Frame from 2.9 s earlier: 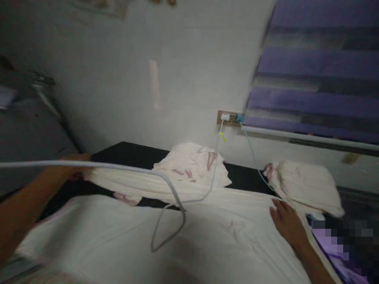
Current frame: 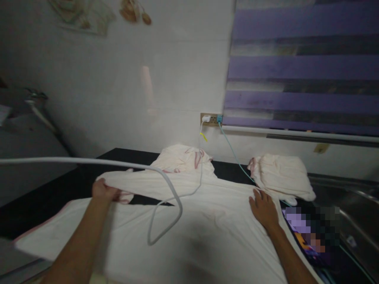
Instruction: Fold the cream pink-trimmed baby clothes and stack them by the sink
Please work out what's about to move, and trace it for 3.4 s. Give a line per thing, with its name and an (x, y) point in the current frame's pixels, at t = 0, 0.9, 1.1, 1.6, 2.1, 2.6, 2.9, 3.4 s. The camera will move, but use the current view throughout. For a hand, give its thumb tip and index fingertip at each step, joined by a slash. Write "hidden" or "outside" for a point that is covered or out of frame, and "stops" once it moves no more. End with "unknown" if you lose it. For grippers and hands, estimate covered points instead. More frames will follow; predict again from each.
cream pink-trimmed pants: (175, 219) (167, 220) (167, 220) (170, 228) (180, 227) (181, 227) (184, 230) (182, 239)
right hand: (252, 199)/(254, 190) (252, 197)/(255, 189) (252, 196)/(255, 189) (266, 192)/(263, 185) (273, 194)/(269, 190) (272, 187)/(273, 188) (281, 209)/(277, 200) outside/(313, 274)

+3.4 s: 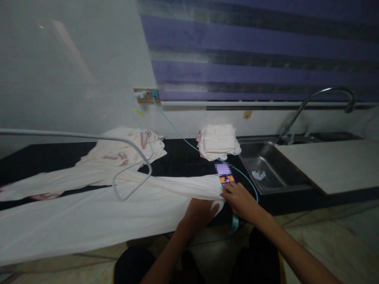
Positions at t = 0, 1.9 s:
cream pink-trimmed pants: (115, 209) (107, 210)
right hand: (230, 200)/(222, 199) (202, 178)/(198, 177)

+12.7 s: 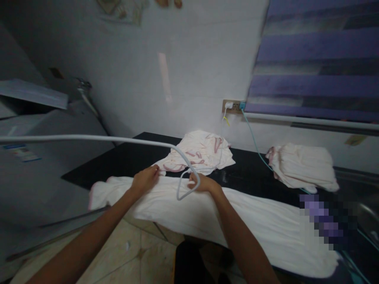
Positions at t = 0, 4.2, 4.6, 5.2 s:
cream pink-trimmed pants: (181, 207) (177, 201) (201, 204) (221, 206)
right hand: (189, 187)/(190, 185) (195, 176)/(195, 173) (315, 254)/(309, 249) (342, 268)/outside

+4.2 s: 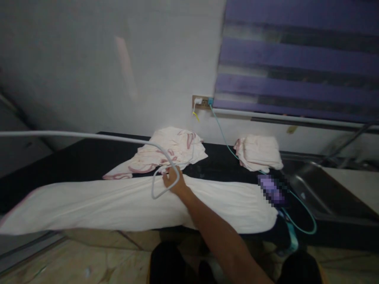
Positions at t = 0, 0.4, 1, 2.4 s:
cream pink-trimmed pants: (145, 204) (170, 201) (191, 198) (207, 197)
right hand: (165, 175)/(165, 172) (264, 218)/(261, 216) (280, 223)/(287, 244) (286, 213)/(279, 213)

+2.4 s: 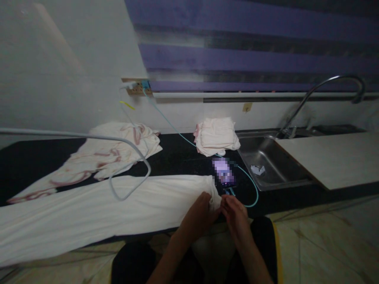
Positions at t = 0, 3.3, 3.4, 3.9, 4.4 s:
cream pink-trimmed pants: (115, 208) (83, 226) (87, 222) (106, 213) (112, 212)
right hand: (225, 198)/(223, 199) (158, 202)/(163, 186) (159, 202)/(164, 186) (181, 194)/(183, 180) (193, 191)/(191, 178)

